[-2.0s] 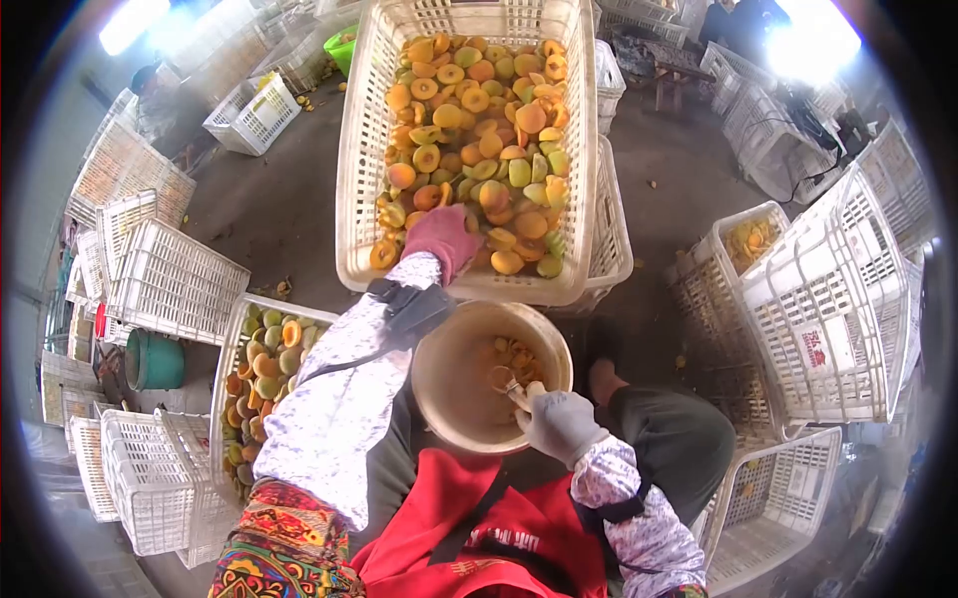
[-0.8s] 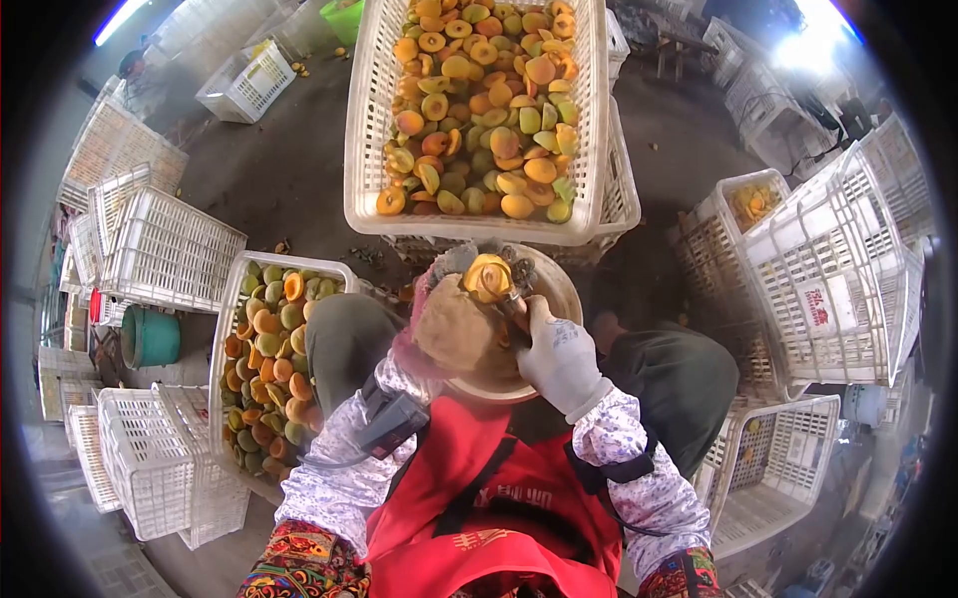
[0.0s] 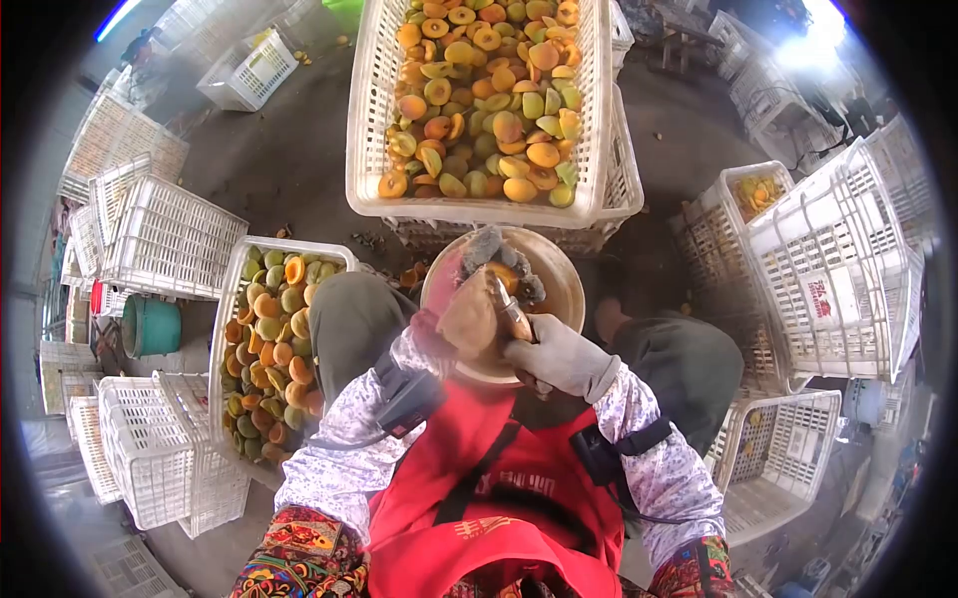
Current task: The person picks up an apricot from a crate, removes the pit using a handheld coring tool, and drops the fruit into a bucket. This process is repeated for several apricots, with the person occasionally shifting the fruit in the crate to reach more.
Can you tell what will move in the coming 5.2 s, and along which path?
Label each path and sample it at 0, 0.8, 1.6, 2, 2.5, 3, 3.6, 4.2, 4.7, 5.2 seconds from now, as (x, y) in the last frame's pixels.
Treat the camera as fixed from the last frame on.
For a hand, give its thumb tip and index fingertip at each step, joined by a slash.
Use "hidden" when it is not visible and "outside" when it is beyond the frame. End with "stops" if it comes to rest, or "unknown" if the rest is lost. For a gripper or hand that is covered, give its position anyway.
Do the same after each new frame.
metal coring tool with wooden handle: (513, 315) (524, 316) (520, 328) (524, 343) (525, 318) (553, 303) (529, 268) (532, 273) (529, 283) (532, 293)
apricot half: (501, 278) (503, 279) (461, 242) hidden hidden hidden hidden hidden hidden hidden
apricot half: (392, 184) (392, 184) (392, 184) (392, 184) (405, 175) (418, 167) (498, 240) (509, 242) (511, 253) (516, 260)
left hand: (474, 237)/(502, 255) (484, 236)/(525, 248) (428, 230)/(447, 217) (270, 286)/(259, 264) (406, 187)/(406, 176) (405, 174)/(422, 154) (456, 227)/(485, 219) (474, 233)/(512, 234) (462, 260)/(495, 259) (495, 236)/(527, 240)
right hand: (510, 353)/(516, 364) (517, 351)/(526, 361) (522, 348)/(530, 347) (531, 361)/(551, 352) (531, 340)/(549, 328) (548, 322)/(564, 312) (528, 305)/(544, 278) (529, 305)/(549, 287) (531, 330)/(539, 302) (528, 327)/(539, 310)

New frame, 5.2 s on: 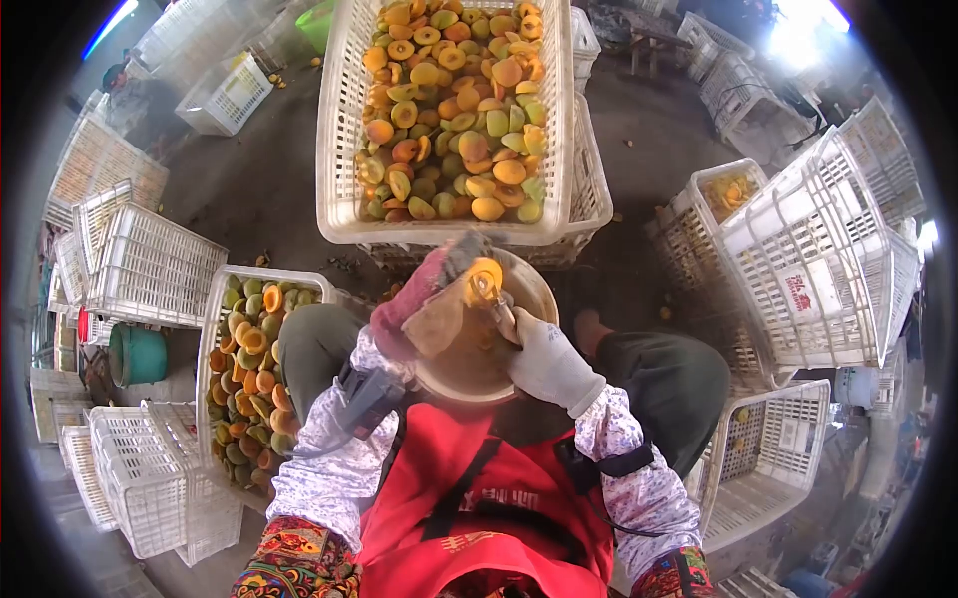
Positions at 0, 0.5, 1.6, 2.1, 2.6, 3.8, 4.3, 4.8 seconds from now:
metal coring tool with wooden handle: (501, 312) (489, 323) (488, 327) (490, 367) (567, 310) (502, 285) (492, 303) (483, 315)
apricot half: (481, 185) (481, 185) (481, 185) (481, 185) hidden (465, 255) (465, 272) (466, 283)
left hand: (459, 259)/(492, 261) (457, 274)/(471, 259) (453, 262)/(481, 250) (260, 334)/(256, 320) (481, 162)/(468, 161) (427, 257)/(452, 246) (431, 258)/(463, 267) (429, 261)/(454, 278)
right hand: (498, 346)/(509, 329) (482, 357)/(483, 364) (478, 369)/(489, 377) (497, 386)/(516, 376) (565, 340)/(575, 319) (507, 310)/(516, 285) (501, 339)/(504, 304) (469, 351)/(472, 329)

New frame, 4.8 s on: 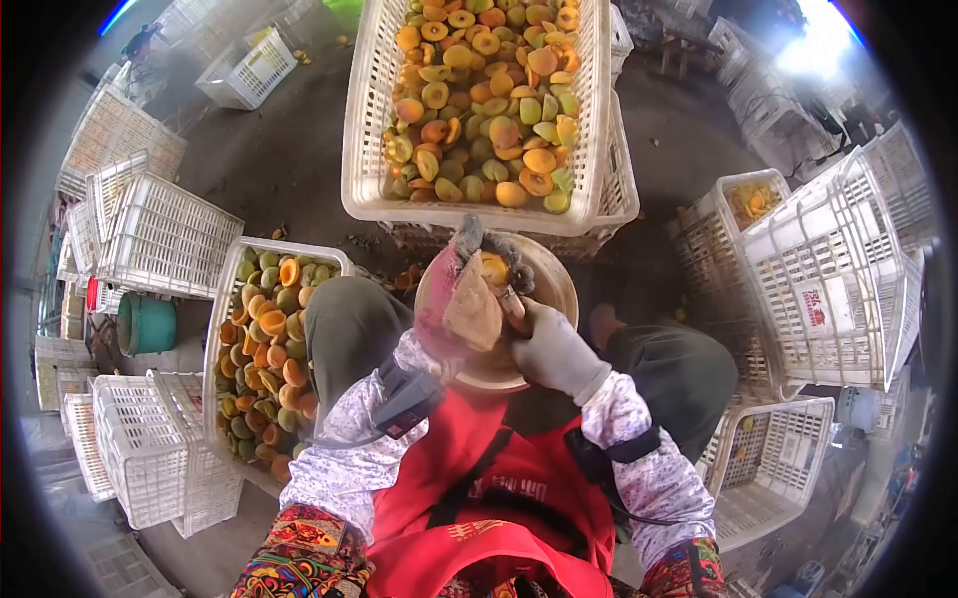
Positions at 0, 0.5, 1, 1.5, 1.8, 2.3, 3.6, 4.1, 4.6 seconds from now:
metal coring tool with wooden handle: (509, 302) (516, 307) (516, 322) (512, 338) (522, 307) (507, 299) (516, 287) (507, 290) (505, 305)
apricot half: (493, 269) (503, 272) (506, 292) hidden hidden hidden hidden hidden hidden
apricot half: (427, 164) (427, 164) (427, 164) (427, 164) (432, 174) (444, 194) (492, 259) (491, 262) (500, 270)
left hand: (455, 244)/(480, 263) (481, 237)/(503, 261) (498, 233)/(514, 265) (265, 289)/(258, 271) (412, 174)/(426, 157) (434, 204)/(446, 173) (455, 237)/(498, 241) (449, 244)/(483, 248) (479, 226)/(510, 252)
right hand: (492, 338)/(496, 315) (502, 338)/(494, 324) (507, 361)/(514, 366) (520, 361)/(537, 349) (528, 336)/(541, 322) (508, 304)/(510, 282) (518, 321)/(532, 290) (507, 323)/(518, 290) (499, 341)/(500, 352)

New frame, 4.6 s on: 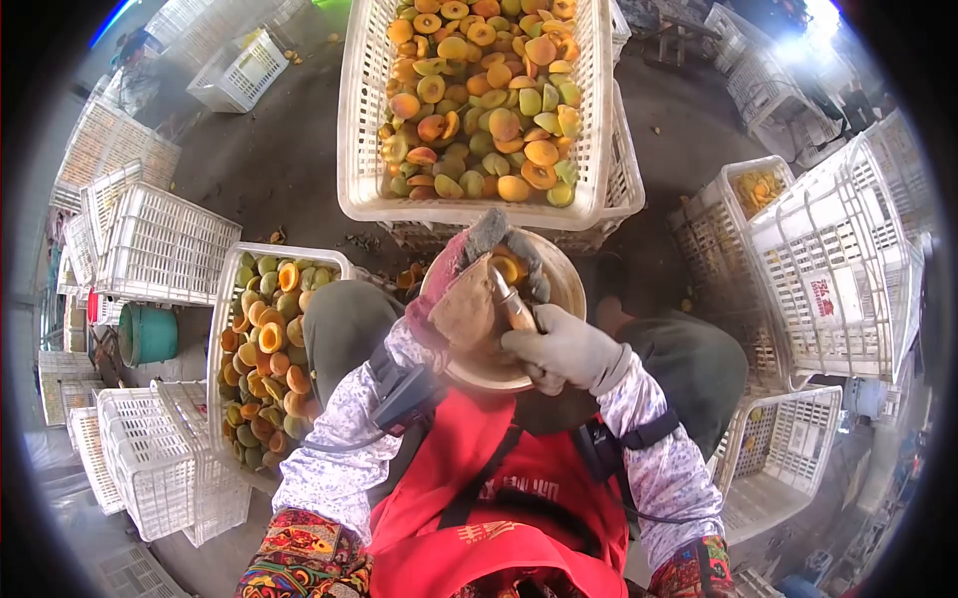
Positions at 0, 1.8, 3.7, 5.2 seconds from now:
metal coring tool with wooden handle: (512, 305) (530, 283) (520, 319) (526, 330)
left hand: (483, 224)/(516, 250) (510, 288)/(513, 239) (513, 242)/(522, 245) (526, 278)/(538, 290)
right hand: (507, 343)/(508, 353) (537, 309)/(549, 268) (508, 345)/(504, 339) (520, 364)/(517, 364)

